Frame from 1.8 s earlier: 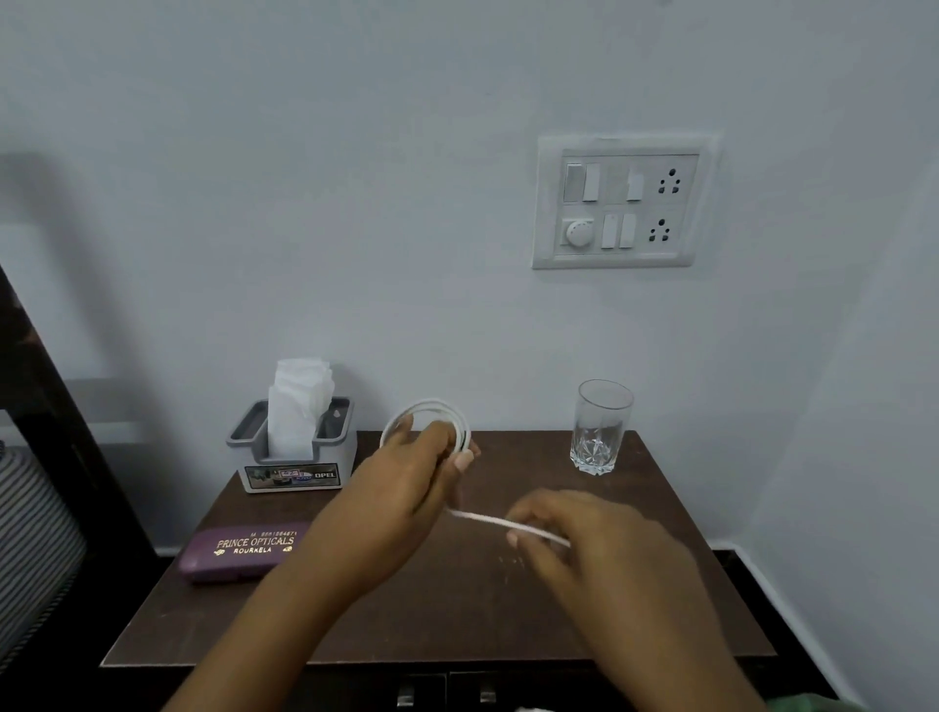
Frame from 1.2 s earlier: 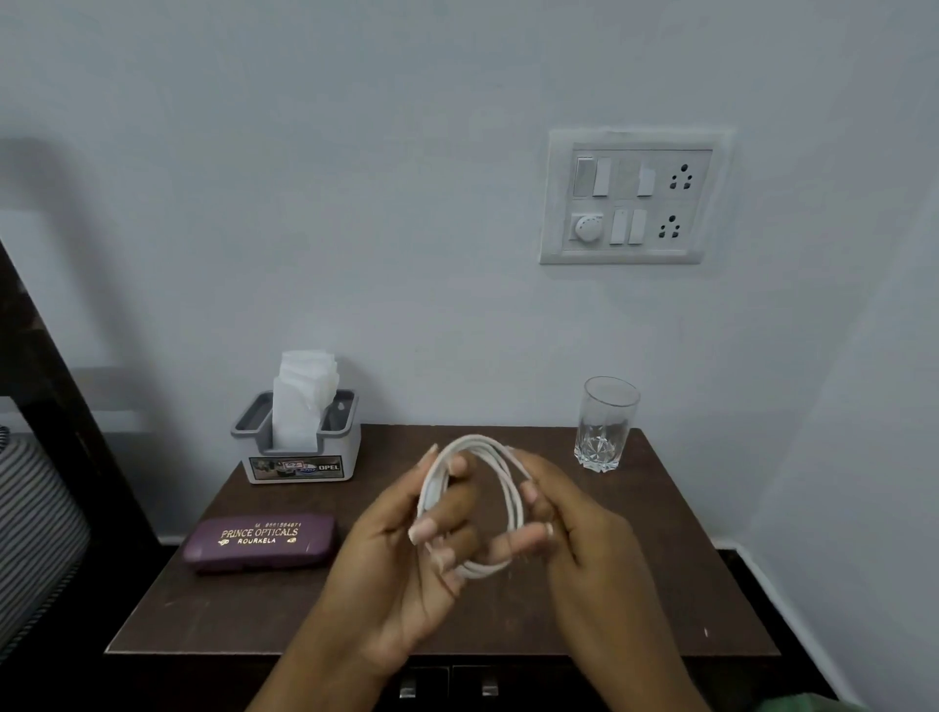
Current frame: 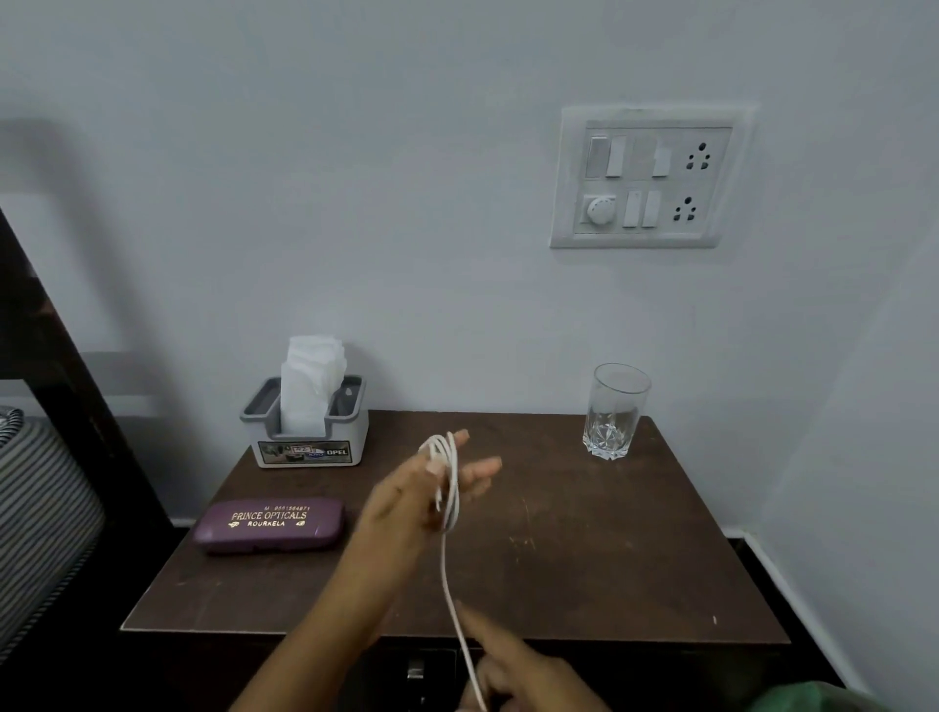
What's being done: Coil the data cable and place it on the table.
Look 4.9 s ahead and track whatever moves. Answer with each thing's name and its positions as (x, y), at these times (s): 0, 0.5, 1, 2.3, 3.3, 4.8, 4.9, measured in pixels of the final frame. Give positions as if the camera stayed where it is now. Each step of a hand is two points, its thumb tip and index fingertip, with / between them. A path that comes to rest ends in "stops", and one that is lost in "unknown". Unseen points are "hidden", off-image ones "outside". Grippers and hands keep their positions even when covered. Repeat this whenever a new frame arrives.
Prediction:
white USB data cable: (445, 482) (524, 594) (478, 573) (510, 543) (464, 536) (536, 575) (532, 576)
left hand: (455, 456)/(476, 434) (520, 570)/(555, 613) (448, 489)/(480, 525) (475, 511)/(489, 572) (420, 508)/(432, 538) outside/(509, 644) unknown
right hand: (434, 673)/(421, 636) (596, 531)/(553, 472) (566, 539)/(517, 524) (474, 622)/(541, 522) (458, 651)/(492, 602) (564, 538)/(533, 553) (562, 550)/(536, 586)

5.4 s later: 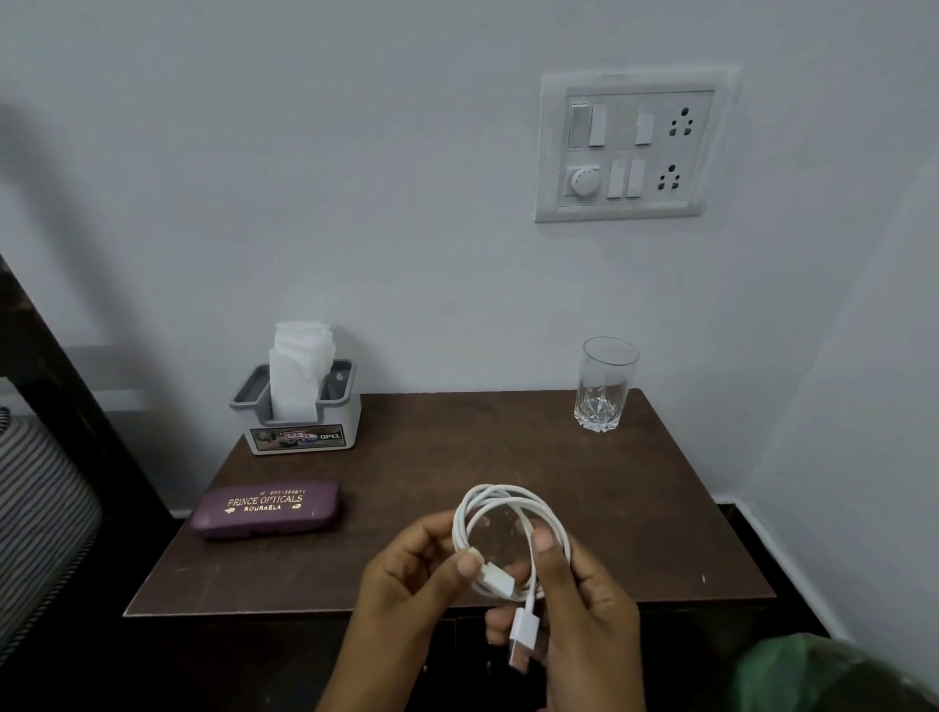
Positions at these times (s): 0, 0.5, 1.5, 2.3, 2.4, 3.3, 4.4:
white USB data cable: (509, 545) (497, 532) (478, 550) (481, 588) (490, 577) (497, 605) (481, 578)
left hand: (495, 584)/(490, 521) (499, 552)/(476, 534) (492, 564)/(471, 555) (488, 582)/(484, 564) (503, 589)/(498, 564) outside/(501, 672) (473, 622)/(468, 557)
right hand: (529, 530)/(501, 563) (481, 660)/(493, 533) (494, 579)/(500, 539) (471, 594)/(464, 585) (477, 578)/(471, 566) (499, 568)/(481, 573) (469, 648)/(492, 565)

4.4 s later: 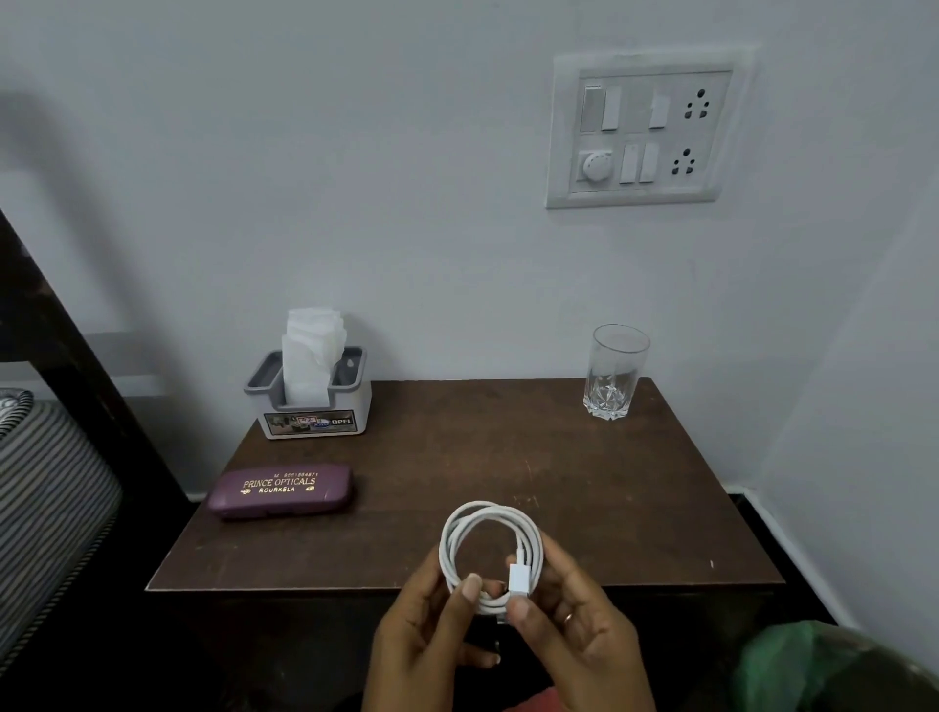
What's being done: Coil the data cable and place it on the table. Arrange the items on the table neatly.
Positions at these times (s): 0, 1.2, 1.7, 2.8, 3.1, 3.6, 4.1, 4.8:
white USB data cable: (491, 558) (518, 512) (548, 472) stops
grey tissue holder with tissues: (310, 389) (310, 389) (310, 389) (310, 389) (309, 386) (347, 368) (377, 382) (375, 382)
purple glasses case: (280, 490) (280, 490) (280, 490) (280, 490) (280, 490) (280, 490) (280, 490) (309, 481)
left hand: (484, 599)/(479, 538) (520, 530)/(516, 492) (529, 469)/(542, 462) (225, 359)/(202, 352) (248, 368)/(271, 378) (294, 356)/(307, 374) (323, 362)/(345, 376) (262, 483)/(245, 456)
right hand: (480, 624)/(502, 545) (521, 538)/(537, 492) (556, 479)/(555, 457) (441, 385)/(441, 376) (362, 377)/(371, 377) (389, 369)/(382, 372) (418, 384)/(435, 381) (345, 507)/(362, 446)

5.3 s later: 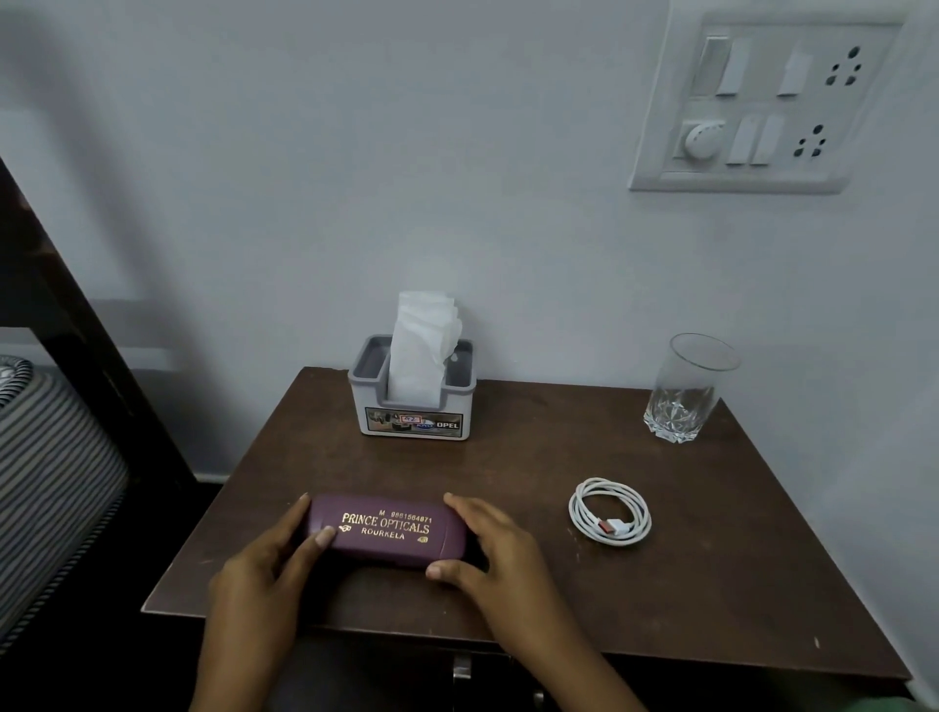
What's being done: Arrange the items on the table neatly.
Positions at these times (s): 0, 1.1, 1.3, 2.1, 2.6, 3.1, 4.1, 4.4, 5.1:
white USB data cable: (610, 512) (610, 512) (610, 512) (610, 512) (610, 512) (608, 511) (596, 484) stops
grey tissue holder with tissues: (415, 383) (415, 383) (406, 384) (403, 405) stops
purple glasses case: (384, 530) (386, 532) (386, 532) (386, 532) (386, 532) (386, 532) (386, 532) (385, 528) (573, 423)
left hand: (331, 540)/(311, 496) (328, 346)/(361, 364) (345, 354)/(382, 365) (330, 524)/(316, 455) (380, 549)/(365, 473) (606, 542)/(616, 494) (363, 566)/(354, 467) (359, 587)/(360, 485) (545, 442)/(527, 393)
right hand: (426, 566)/(439, 487) (476, 361)/(454, 369) (455, 361)/(443, 371) (434, 564)/(461, 486) (475, 561)/(491, 489) (633, 560)/(612, 536) (550, 531)/(545, 489) (420, 569)/(426, 475) (607, 449)/(598, 396)

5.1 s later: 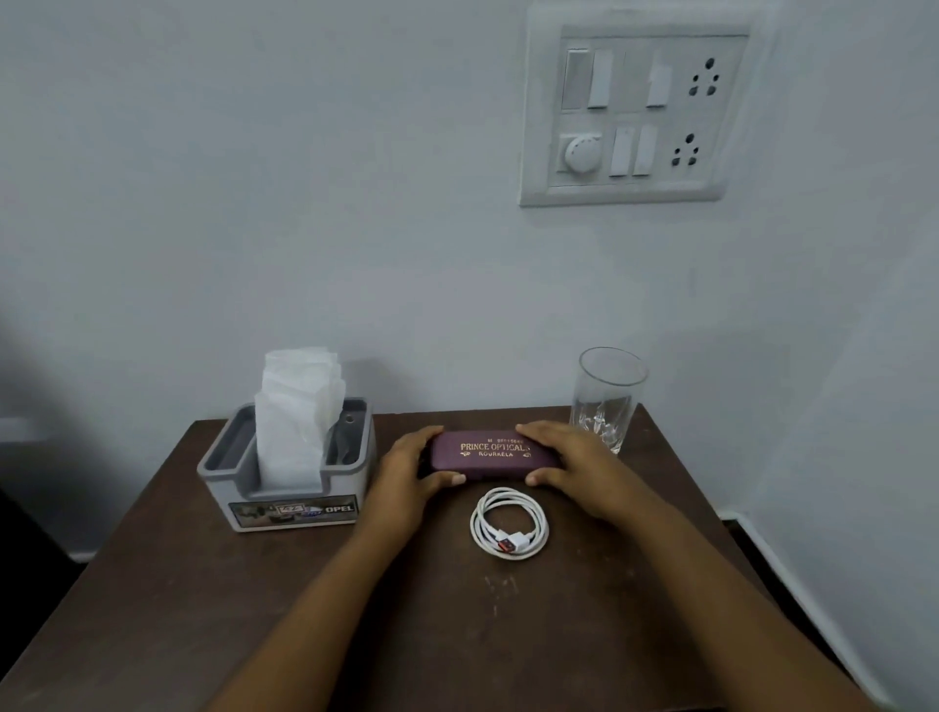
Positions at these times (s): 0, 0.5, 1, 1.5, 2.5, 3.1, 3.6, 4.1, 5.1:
white USB data cable: (509, 524) (510, 523) (449, 580) (285, 611) (269, 605) stops
clear drinking glass: (605, 399) (605, 399) (605, 399) (605, 399) (605, 399) (615, 401) (596, 478) (506, 529) (507, 536)
left hand: (463, 478)/(442, 425) (496, 521)/(494, 459) (443, 622)/(458, 559) (260, 653)/(290, 573) (610, 445)/(547, 392) (642, 429)/(605, 392) (634, 518)/(591, 442) (545, 595)/(494, 496) (410, 435)/(446, 447)
right hand: (528, 478)/(516, 421) (521, 531)/(512, 468) (455, 630)/(438, 606) (284, 690)/(285, 646) (593, 466)/(657, 429) (619, 434)/(623, 402) (602, 535)/(602, 478) (505, 599)/(514, 532) (516, 471)/(530, 426)

